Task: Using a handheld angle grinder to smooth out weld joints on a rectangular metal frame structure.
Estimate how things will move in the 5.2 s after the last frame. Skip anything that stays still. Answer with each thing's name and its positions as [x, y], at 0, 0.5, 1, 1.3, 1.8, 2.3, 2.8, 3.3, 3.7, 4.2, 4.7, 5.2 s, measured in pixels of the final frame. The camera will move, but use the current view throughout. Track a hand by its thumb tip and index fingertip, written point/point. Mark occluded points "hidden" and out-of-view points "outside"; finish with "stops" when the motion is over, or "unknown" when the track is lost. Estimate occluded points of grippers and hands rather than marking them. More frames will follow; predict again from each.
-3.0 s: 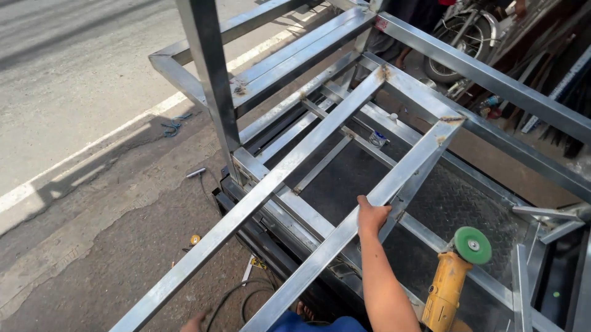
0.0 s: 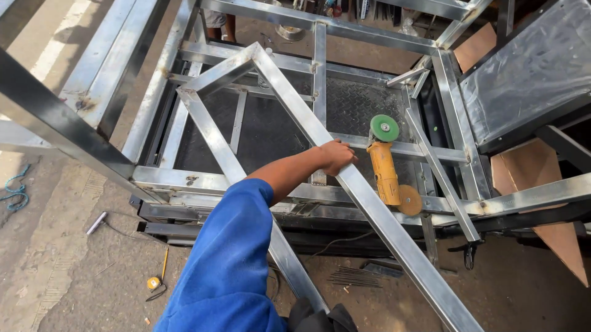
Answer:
narrow rectangular welded metal frame: [309, 198] [286, 177] [276, 164] [277, 158] [281, 155] [280, 150] [274, 140] [313, 241] stops
yellow angle grinder: [383, 163] [383, 163] [383, 163] [383, 163] [383, 163] [383, 163] [383, 163] [383, 163] [385, 162] [390, 169] [434, 324] outside
left hand: [337, 168]/[350, 166] [308, 151]/[322, 152] [264, 205]/[253, 184] [263, 191]/[244, 164] [258, 165]/[241, 142] [253, 156]/[237, 133] [255, 150]/[237, 131] outside outside outside outside outside

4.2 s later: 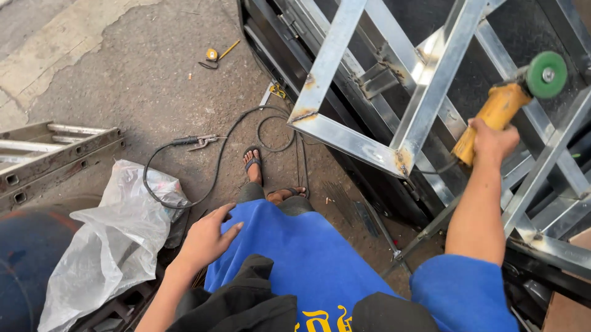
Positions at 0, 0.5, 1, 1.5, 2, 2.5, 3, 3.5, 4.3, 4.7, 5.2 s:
yellow angle grinder: [501, 109] [402, 219] [430, 255] [410, 244] [373, 233] [326, 171] [290, 159] [288, 147] [290, 129] stops
left hand: [240, 224]/[232, 203] [343, 250]/[364, 217] [349, 282]/[386, 233] [324, 275]/[364, 243] [289, 246]/[311, 243] [270, 237]/[303, 219] [296, 157]/[306, 187] [307, 151]/[311, 175] [314, 130]/[319, 162] [318, 121]/[322, 157] [314, 119]/[321, 155]
right hand: [467, 118]/[491, 125] [383, 221]/[399, 217] [440, 283]/[440, 222] [428, 271]/[418, 215] [384, 248]/[397, 223] [310, 178]/[346, 167] [274, 177]/[317, 169] [275, 157]/[306, 158] [291, 142]/[309, 148] [294, 138]/[313, 144] [293, 143]/[311, 149]

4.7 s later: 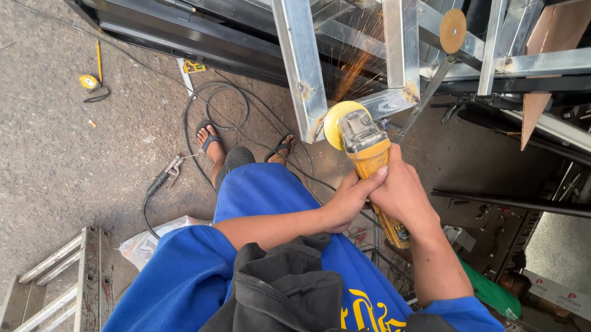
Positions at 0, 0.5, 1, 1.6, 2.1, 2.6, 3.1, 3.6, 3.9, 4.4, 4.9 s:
yellow angle grinder: [373, 172] [372, 174] [366, 189] [366, 202] [335, 199] [336, 200] [343, 203] [334, 196] [337, 198] [342, 200] [345, 201]
left hand: [400, 159]/[387, 163] [400, 163]/[389, 165] [393, 180]/[378, 175] [389, 203]/[373, 184] [355, 199]/[339, 190] [357, 202]/[341, 192] [365, 209]/[345, 193] [351, 196]/[335, 186] [354, 198]/[337, 187] [367, 206]/[344, 190] [366, 203]/[342, 191]
right hand: [371, 175]/[377, 161] [372, 179]/[378, 165] [362, 199]/[368, 171] [360, 212]/[365, 178] [337, 208]/[333, 181] [337, 207]/[336, 179] [336, 211]/[342, 178] [334, 204]/[333, 177] [340, 206]/[336, 178] [337, 210]/[345, 179] [345, 208]/[345, 181]

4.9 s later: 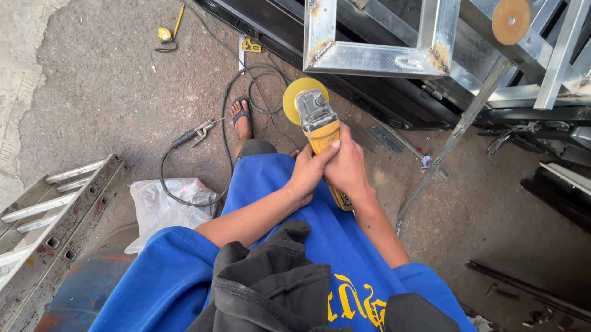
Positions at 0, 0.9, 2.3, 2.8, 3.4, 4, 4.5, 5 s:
yellow angle grinder: [325, 142] [325, 109] [334, 103] [329, 91] [336, 96] [333, 94] [336, 91] [344, 79]
left hand: [343, 136]/[329, 137] [348, 75]/[345, 104] [349, 85]/[345, 116] [343, 60]/[345, 92] [342, 68]/[344, 97] [348, 63]/[350, 95] [352, 52]/[355, 90] [360, 48]/[363, 86]
right hand: [325, 154]/[333, 121] [303, 119]/[356, 84] [311, 113]/[359, 76] [312, 114]/[356, 70] [313, 112]/[359, 71] [316, 106]/[357, 65] [325, 105]/[361, 64] [326, 92]/[366, 48]

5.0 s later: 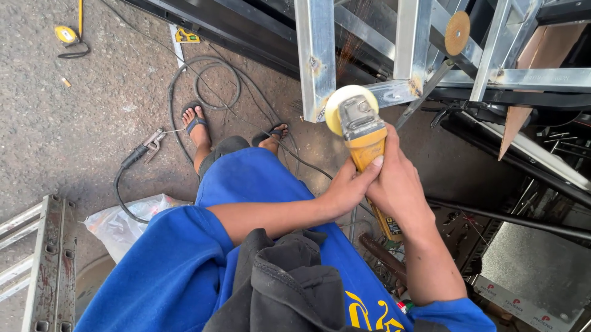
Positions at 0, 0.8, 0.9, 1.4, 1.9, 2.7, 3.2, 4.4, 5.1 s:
yellow angle grinder: [368, 160] [364, 163] [366, 167] [369, 174] [360, 172] [369, 160] [372, 161] [374, 164] [373, 166]
left hand: [393, 151]/[378, 156] [390, 154]/[368, 162] [393, 156]/[374, 163] [392, 172]/[367, 173] [385, 169]/[362, 172] [392, 153]/[367, 159] [402, 153]/[371, 161] [402, 152]/[378, 159] [389, 160]/[368, 166]
right hand: [356, 173]/[380, 127] [354, 176]/[372, 142] [357, 178]/[375, 146] [360, 196]/[381, 156] [352, 193]/[365, 151] [364, 177]/[372, 149] [366, 177]/[374, 153] [370, 174]/[375, 151] [366, 182]/[376, 152]

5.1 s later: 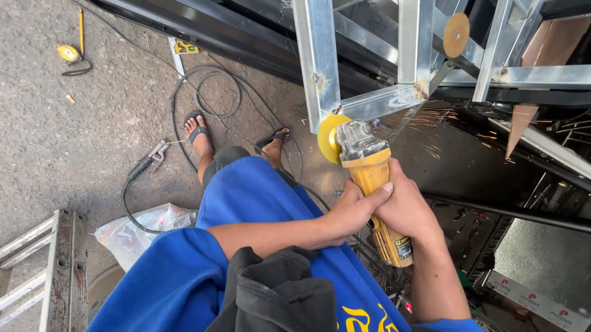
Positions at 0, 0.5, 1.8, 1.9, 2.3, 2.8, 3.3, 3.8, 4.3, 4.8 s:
yellow angle grinder: [371, 182] [373, 160] [360, 147] [358, 146] [359, 143] [358, 150] [363, 146] [363, 149] [361, 149] [365, 147]
left hand: [386, 176]/[367, 180] [409, 163]/[380, 162] [385, 145]/[361, 142] [385, 144]/[361, 141] [393, 137]/[357, 133] [380, 144]/[356, 142] [385, 143]/[363, 142] [384, 142]/[363, 141] [386, 142]/[364, 144] [394, 138]/[368, 139]
right hand: [364, 199]/[374, 167] [364, 176]/[380, 142] [354, 164]/[367, 126] [353, 163]/[366, 125] [352, 160]/[364, 124] [353, 164]/[361, 131] [354, 163]/[365, 127] [357, 160]/[366, 130] [355, 165]/[365, 133] [362, 159]/[367, 126]

